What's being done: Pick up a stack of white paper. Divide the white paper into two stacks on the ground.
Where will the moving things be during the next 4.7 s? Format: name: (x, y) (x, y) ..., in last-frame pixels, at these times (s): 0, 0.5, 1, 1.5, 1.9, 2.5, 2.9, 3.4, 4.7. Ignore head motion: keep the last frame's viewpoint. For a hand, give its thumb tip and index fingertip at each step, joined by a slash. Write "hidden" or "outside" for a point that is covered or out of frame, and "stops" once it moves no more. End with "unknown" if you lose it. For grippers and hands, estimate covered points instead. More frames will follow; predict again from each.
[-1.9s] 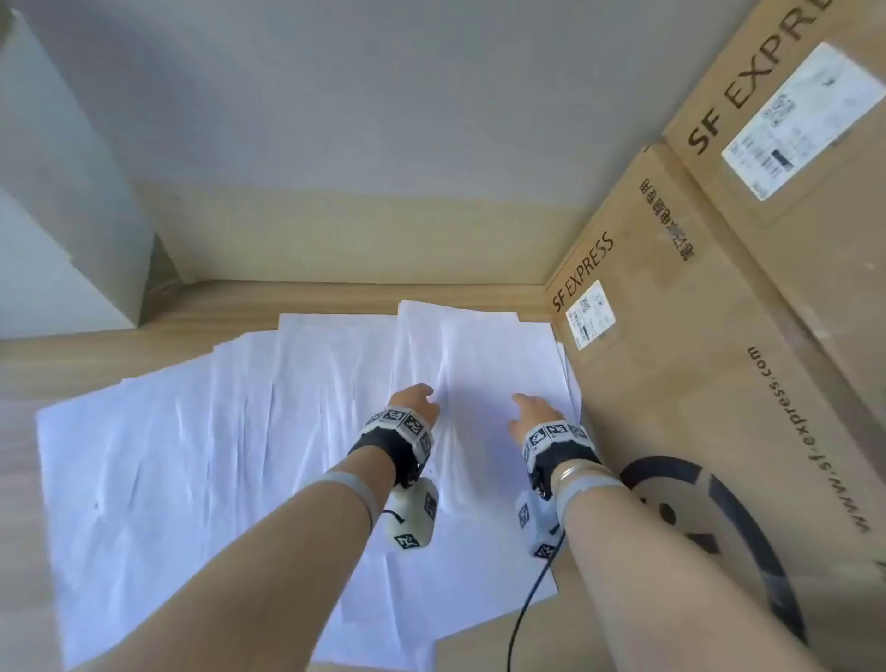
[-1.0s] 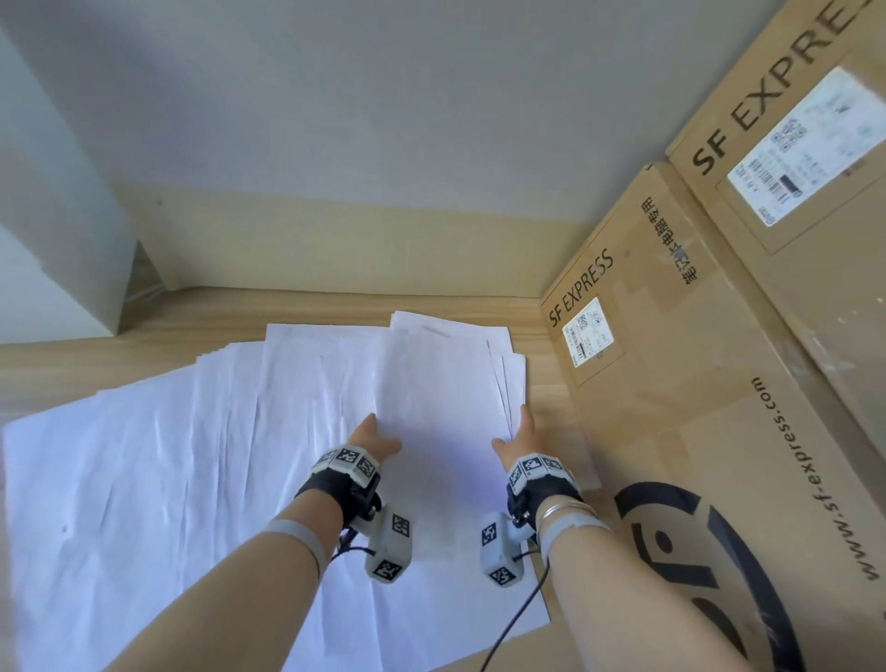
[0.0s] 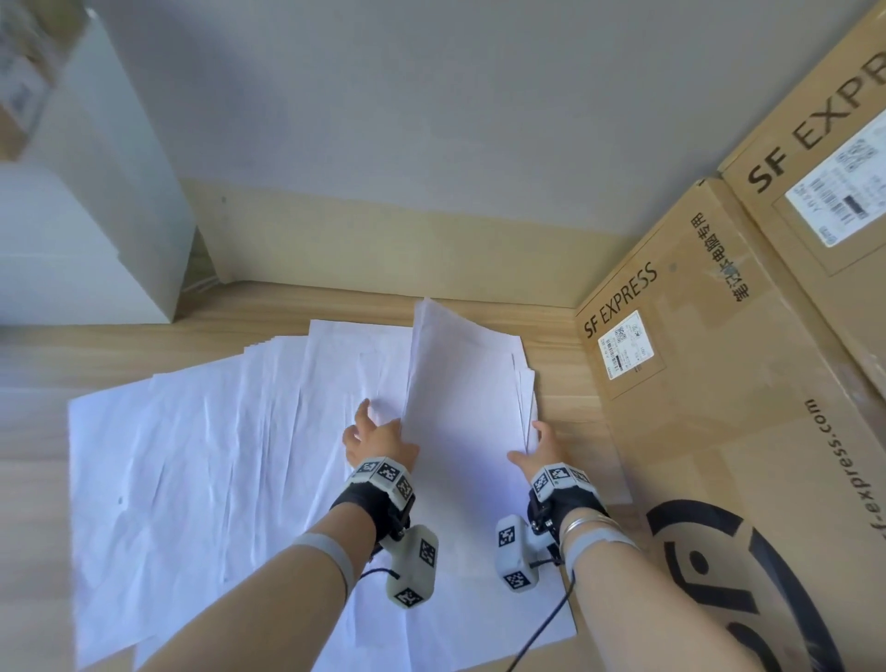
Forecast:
stack of white paper: (468, 436) (460, 439) (470, 364) (434, 356) (417, 375) (399, 380) (346, 393) (291, 413) (296, 434)
left hand: (411, 450)/(410, 454) (403, 447)/(383, 397) (407, 432)/(407, 429) (373, 389)/(341, 342) (358, 387)/(331, 344) (337, 415)/(329, 409) (283, 442)/(283, 428) (236, 467)/(234, 454) (236, 485)/(234, 474)
right hand: (511, 456)/(535, 427) (500, 460)/(529, 427) (499, 422)/(531, 401) (489, 377)/(507, 354) (462, 380)/(482, 355) (449, 416)/(453, 407) (443, 435)/(451, 416) (467, 498)/(511, 461) (457, 473)/(485, 443)

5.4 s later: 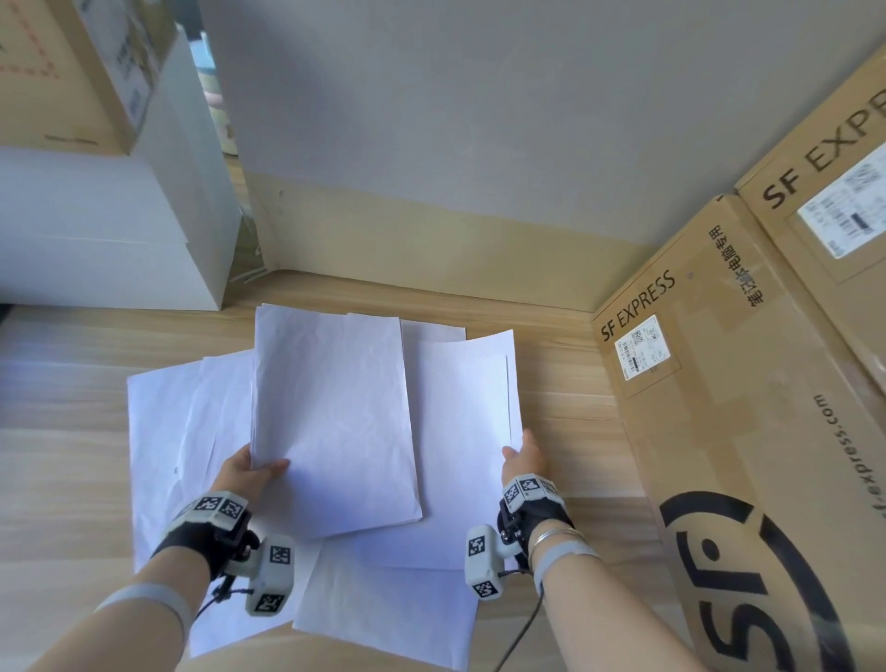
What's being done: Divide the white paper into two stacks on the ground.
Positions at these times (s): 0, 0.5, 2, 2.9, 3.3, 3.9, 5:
stack of white paper: (335, 420) (337, 424) (336, 446) (331, 445) (335, 445) (341, 434) (351, 447)
left hand: (285, 463)/(279, 454) (282, 464)/(280, 453) (284, 474)/(273, 448) (280, 472)/(269, 441) (270, 474)/(264, 440) (275, 435)/(257, 436) (295, 469)/(293, 440)
right hand: (516, 454)/(530, 436) (538, 442)/(542, 440) (469, 459)/(501, 453) (550, 413)/(550, 415) (568, 412)/(578, 410) (417, 444)/(411, 437) (462, 484)/(495, 428)

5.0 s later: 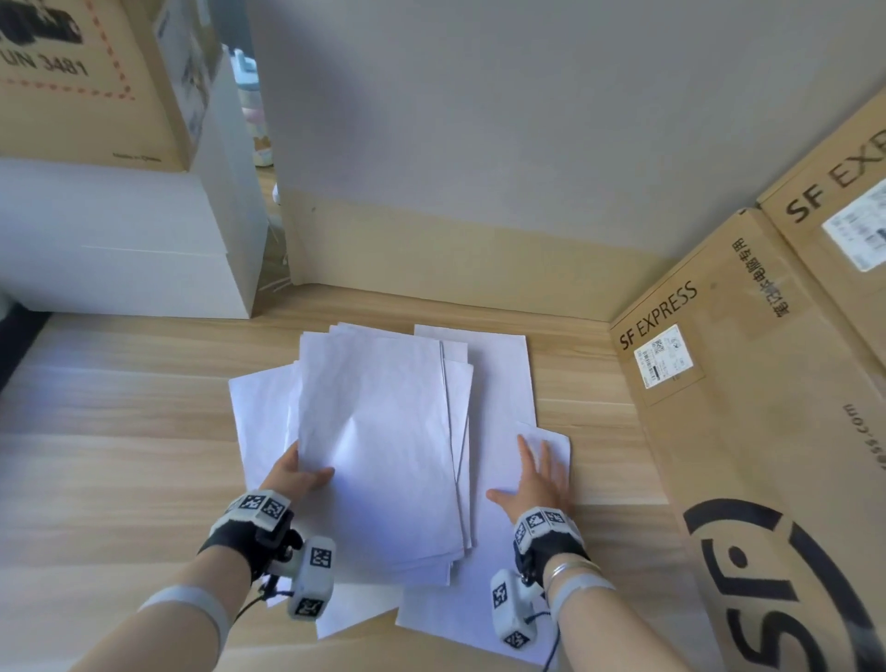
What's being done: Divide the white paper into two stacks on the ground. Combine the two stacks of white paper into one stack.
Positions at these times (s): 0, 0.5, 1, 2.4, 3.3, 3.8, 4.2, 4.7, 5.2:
stack of white paper: (381, 453) (359, 444) (361, 452) (390, 458) (427, 311) (426, 371) (428, 384) (429, 376) (411, 416)
left hand: (327, 475)/(323, 447) (309, 469)/(301, 447) (310, 479)/(302, 456) (315, 444)/(304, 439) (365, 389)/(346, 358) (370, 383)/(347, 348) (376, 405)/(364, 377) (375, 404)/(362, 388) (359, 448)/(355, 436)
right hand: (490, 490)/(521, 436) (545, 458)/(570, 415) (517, 461)/(540, 438) (458, 451)/(457, 443) (490, 350)/(502, 333) (463, 365)/(480, 356) (456, 398)/(475, 385) (460, 411)/(464, 405) (469, 421)/(465, 417)

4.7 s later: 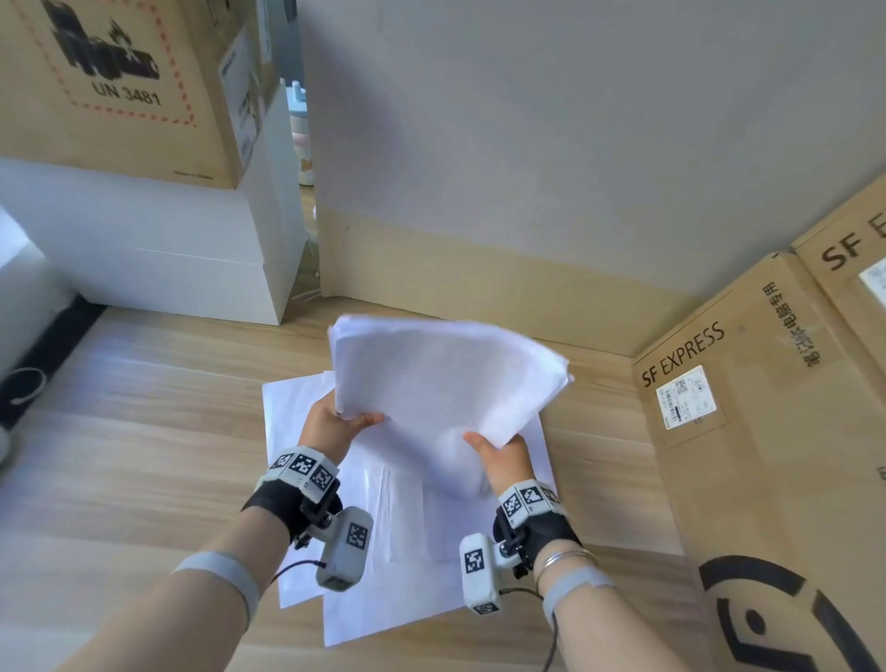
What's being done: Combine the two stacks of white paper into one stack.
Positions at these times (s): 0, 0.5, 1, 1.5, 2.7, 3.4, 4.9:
stack of white paper: (440, 395) (420, 433) (357, 439) (364, 449) (363, 455) stops
left hand: (384, 417)/(374, 401) (366, 460)/(364, 447) (311, 478)/(302, 465) (316, 485)/(310, 471) (316, 487)/(310, 476) (315, 501)/(308, 480) (306, 492)/(301, 486)
right hand: (468, 433)/(473, 427) (477, 444)/(474, 440) (492, 490)/(529, 457) (477, 477)/(485, 474) (505, 486)/(524, 483) (577, 441)/(581, 441) (440, 467)/(448, 457)

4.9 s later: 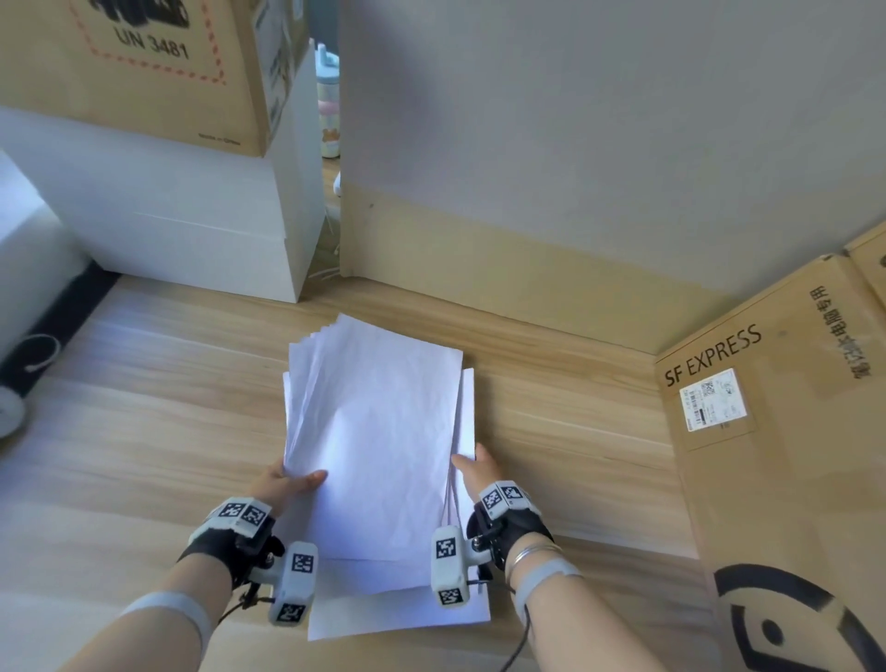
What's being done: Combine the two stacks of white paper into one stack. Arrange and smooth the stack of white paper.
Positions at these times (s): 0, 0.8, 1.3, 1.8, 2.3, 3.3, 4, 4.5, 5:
stack of white paper: (377, 446) (418, 446) (401, 443) (380, 445) (384, 448) (402, 452) (421, 449) (412, 444) (486, 349)
left hand: (320, 476)/(314, 468) (363, 470)/(364, 465) (345, 467)/(344, 468) (330, 472)/(322, 462) (329, 480)/(321, 459) (351, 480)/(342, 461) (350, 418)/(351, 462) (373, 454)/(347, 453) (414, 384)/(407, 372)
right hand: (456, 458)/(464, 447) (491, 469)/(488, 470) (495, 472)/(496, 466) (597, 465)/(592, 456) (612, 442)/(614, 435) (609, 361)/(616, 354) (494, 439)/(497, 437) (450, 447)/(490, 415) (546, 382)/(550, 369)

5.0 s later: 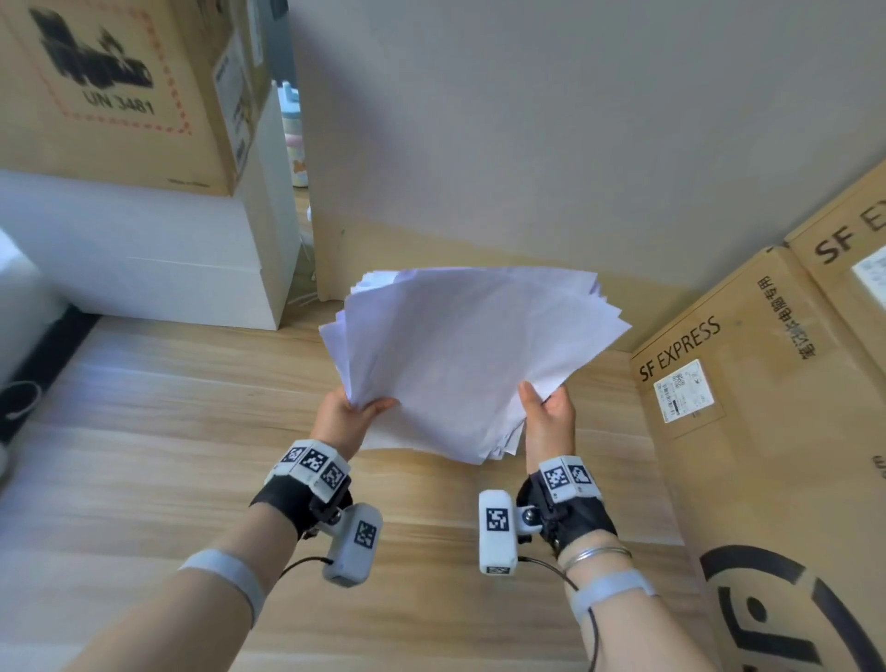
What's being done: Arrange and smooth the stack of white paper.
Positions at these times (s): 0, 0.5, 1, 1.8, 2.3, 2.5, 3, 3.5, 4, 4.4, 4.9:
stack of white paper: (460, 360) (462, 385) (473, 379) (467, 382) (461, 381) (456, 390) (456, 400) (453, 381) (452, 396) stops
left hand: (393, 399)/(386, 389) (429, 366)/(395, 328) (416, 306)/(394, 278) (401, 299)/(400, 284) (417, 373)/(421, 341) (415, 383)/(411, 368) (422, 403)/(394, 394) (407, 408)/(393, 385) (400, 390)/(391, 392) (403, 408)/(398, 411) (400, 403)/(393, 404)
right hand: (519, 387)/(521, 374) (540, 368)/(541, 348) (573, 333)/(570, 364) (576, 332)/(554, 343) (498, 385)/(516, 374) (491, 399)/(509, 388) (477, 427)/(491, 410) (477, 433)/(484, 422) (481, 425)/(513, 423) (478, 434)/(510, 433) (511, 423)/(511, 418)

